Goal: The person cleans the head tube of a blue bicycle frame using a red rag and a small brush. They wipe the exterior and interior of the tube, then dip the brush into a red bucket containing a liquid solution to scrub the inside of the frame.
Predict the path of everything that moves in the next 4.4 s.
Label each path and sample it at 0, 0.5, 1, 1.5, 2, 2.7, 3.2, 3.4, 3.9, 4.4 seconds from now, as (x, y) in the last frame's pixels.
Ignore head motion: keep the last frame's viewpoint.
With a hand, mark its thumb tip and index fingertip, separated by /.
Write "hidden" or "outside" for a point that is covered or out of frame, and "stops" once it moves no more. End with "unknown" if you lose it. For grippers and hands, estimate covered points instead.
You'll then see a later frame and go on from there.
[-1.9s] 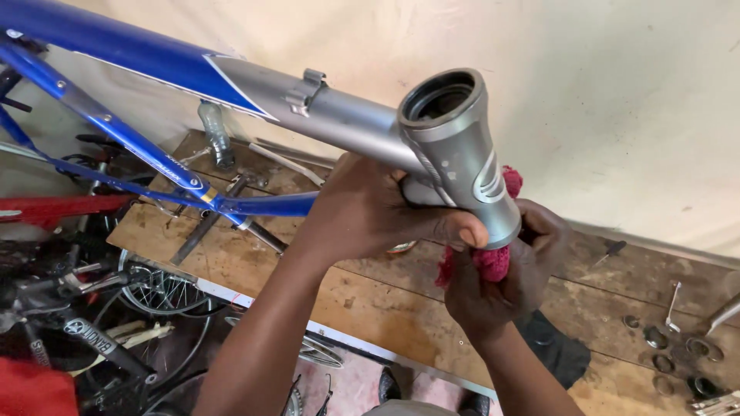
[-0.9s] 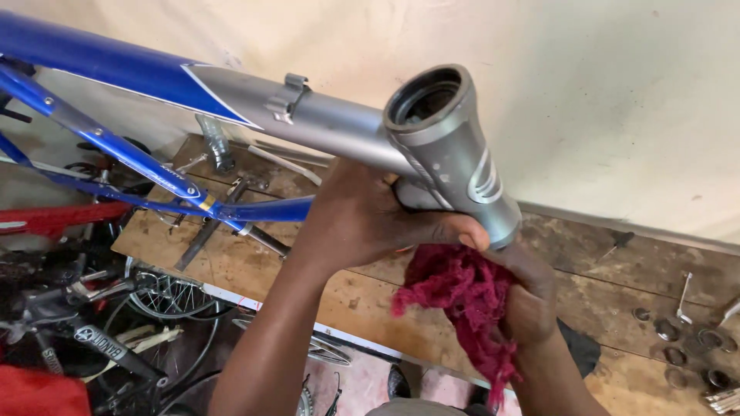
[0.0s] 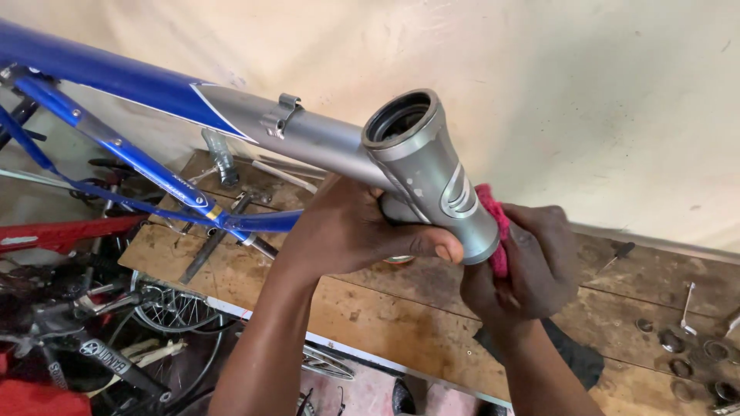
blue and silver bicycle frame: (287, 221) (270, 221) (279, 226) (289, 223) (343, 218) (358, 218) (346, 221) (344, 220) (341, 222) (333, 227)
red rag: (497, 231) (526, 247) (482, 276) (473, 238) (561, 288) (488, 292) (488, 299) (465, 314) (518, 316) (512, 273)
left hand: (453, 256)/(461, 199) (446, 240)/(440, 192) (457, 232)/(445, 185) (474, 212)/(445, 172) (525, 233)/(488, 192) (534, 246)/(500, 199) (531, 260)/(488, 205) (532, 269)/(491, 207) (513, 266)/(483, 194) (504, 270)/(486, 191)
right hand: (477, 222)/(484, 211) (519, 250)/(533, 234) (508, 216)/(501, 238) (468, 215)/(472, 220) (604, 270)/(599, 255) (533, 262)/(528, 242) (555, 262)/(534, 268) (511, 280)/(510, 254) (535, 285)/(515, 249) (514, 252)/(532, 246)

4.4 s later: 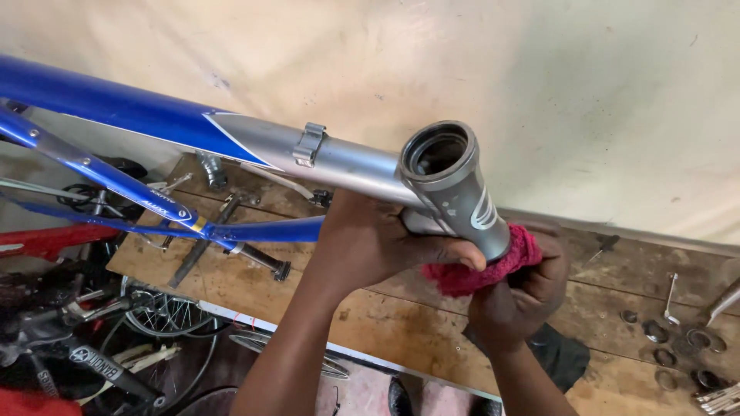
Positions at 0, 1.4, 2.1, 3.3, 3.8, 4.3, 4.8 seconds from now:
blue and silver bicycle frame: (303, 230) (385, 228) (410, 246) (416, 253) (418, 257) (420, 247) (419, 242)
red rag: (486, 269) (586, 219) (591, 244) (587, 255) (579, 264) (580, 248) (575, 268)
left hand: (470, 267)/(454, 189) (559, 266)/(518, 251) (539, 250)/(527, 258) (538, 262)/(536, 269) (531, 264)/(531, 274) (529, 272)/(526, 278) (549, 265)/(533, 249)
right hand: (487, 249)/(504, 242) (561, 220)/(599, 192) (575, 254)/(589, 229) (571, 269)/(592, 254) (569, 272)/(587, 265) (566, 258)/(588, 255) (568, 268)/(595, 248)

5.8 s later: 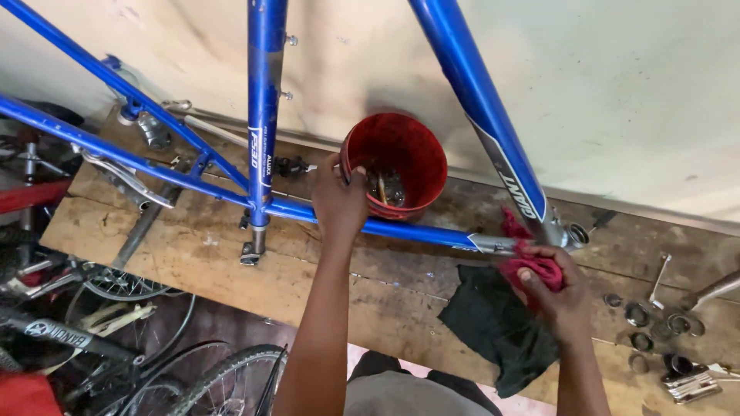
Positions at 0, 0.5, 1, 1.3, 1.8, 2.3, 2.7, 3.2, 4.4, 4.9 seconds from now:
blue and silver bicycle frame: (387, 229) (387, 229) (387, 229) (387, 229) (387, 229) (387, 229) (377, 226) (358, 198) stops
red rag: (532, 266) (545, 270) (535, 265) (531, 273) (504, 265) (504, 265) (504, 265) (504, 265) (541, 282) (534, 269)
red bucket: (394, 165) (420, 190) (434, 293) (427, 297) (409, 291) stops
yellow toothbrush: (382, 187) (416, 213) (413, 300) (406, 300) (404, 299) stops
left hand: (357, 172)/(349, 159) (363, 219)/(341, 192) (373, 292)/(357, 255) (384, 296)/(369, 263) (362, 280)/(355, 259) (307, 228)/(301, 220) (303, 215)/(295, 206) (282, 184)/(267, 172) (360, 204)/(352, 202) (382, 217)/(386, 195)
right hand: (523, 272)/(528, 254) (568, 257)/(559, 257) (553, 283)/(555, 269) (546, 280)/(550, 273) (495, 282)/(492, 277) (499, 237)/(552, 209) (508, 210)/(536, 211) (485, 190)/(514, 179) (516, 247)/(539, 232) (538, 264)/(544, 256)

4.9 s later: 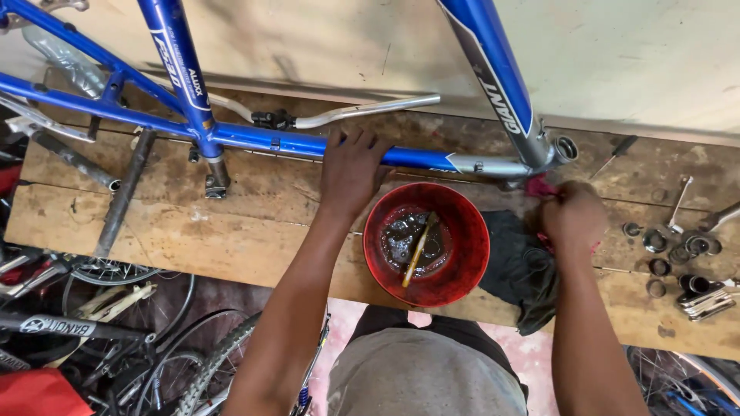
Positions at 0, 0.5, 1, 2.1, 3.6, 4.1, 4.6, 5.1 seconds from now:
red rag: (549, 208) (566, 217) stops
red bucket: (425, 244) (425, 244) (406, 239) (441, 259) (442, 246) (442, 245) (434, 248) (442, 259)
yellow toothbrush: (417, 251) (417, 251) (383, 245) (405, 264) hidden hidden hidden hidden
left hand: (387, 171)/(390, 146) (376, 160)/(381, 144) (367, 209)/(358, 191) (414, 221)/(394, 207) (459, 194)/(449, 176) (453, 191)/(443, 173) (431, 191)/(420, 175) (449, 210)/(436, 190)
right hand: (552, 202)/(559, 193) (504, 213)/(502, 204) (448, 217)/(442, 213) (518, 266)/(511, 257) (422, 238)/(438, 225) (446, 242)/(446, 242) (431, 258)/(442, 247) (430, 258)/(445, 254)

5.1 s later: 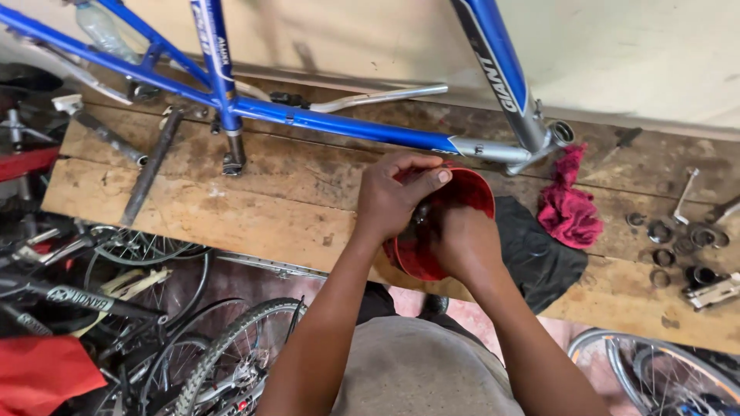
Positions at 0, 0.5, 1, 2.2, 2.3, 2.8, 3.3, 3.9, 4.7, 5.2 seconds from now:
red bucket: (439, 222) (445, 219) (442, 211) (433, 192) (429, 193) (417, 199) stops
yellow toothbrush: hidden hidden hidden (448, 196) (458, 201) (466, 206) (462, 214) (451, 227) (452, 232) (478, 217)
left hand: (448, 176)/(436, 159) (456, 175)/(444, 159) (453, 164)/(441, 150) (430, 131)/(428, 128) (409, 134)/(410, 131) (435, 191)/(436, 190) (435, 211)/(434, 213) (428, 226)/(417, 213) (414, 220)/(414, 212) (433, 184)/(439, 197)
right hand: (432, 232)/(446, 231) (418, 234)/(429, 237) (430, 231)/(443, 234) (445, 217)/(458, 213) (461, 222)/(474, 220) (468, 221)/(468, 217) (465, 230)/(465, 228) (454, 242)/(458, 245) (453, 247)/(455, 243) (483, 228)/(481, 205)

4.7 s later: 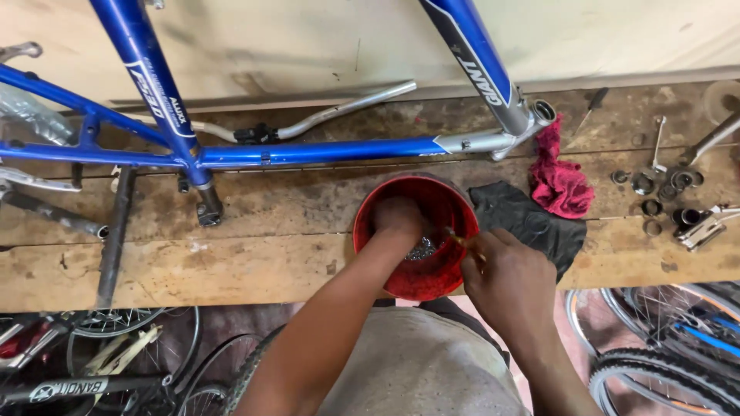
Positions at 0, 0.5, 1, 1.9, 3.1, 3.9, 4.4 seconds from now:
yellow toothbrush: (465, 243) (495, 230) (500, 235) (478, 237) (476, 235) (485, 217) (480, 218)
small metal bearing ring: hidden (442, 202) (435, 211) (435, 232) (437, 236) (448, 224) (447, 232)
left hand: (412, 227)/(409, 219) (433, 198)/(442, 209) (431, 205)/(440, 208) (438, 210)/(441, 210) (444, 209)/(444, 217) (445, 232)/(448, 213) (446, 236)/(449, 214)
right hand: (471, 258)/(470, 252) (504, 241)/(494, 216) (557, 256)/(525, 236) (493, 237)/(489, 240) (491, 233)/(490, 227) (502, 220)/(498, 218) (502, 214)/(498, 214)

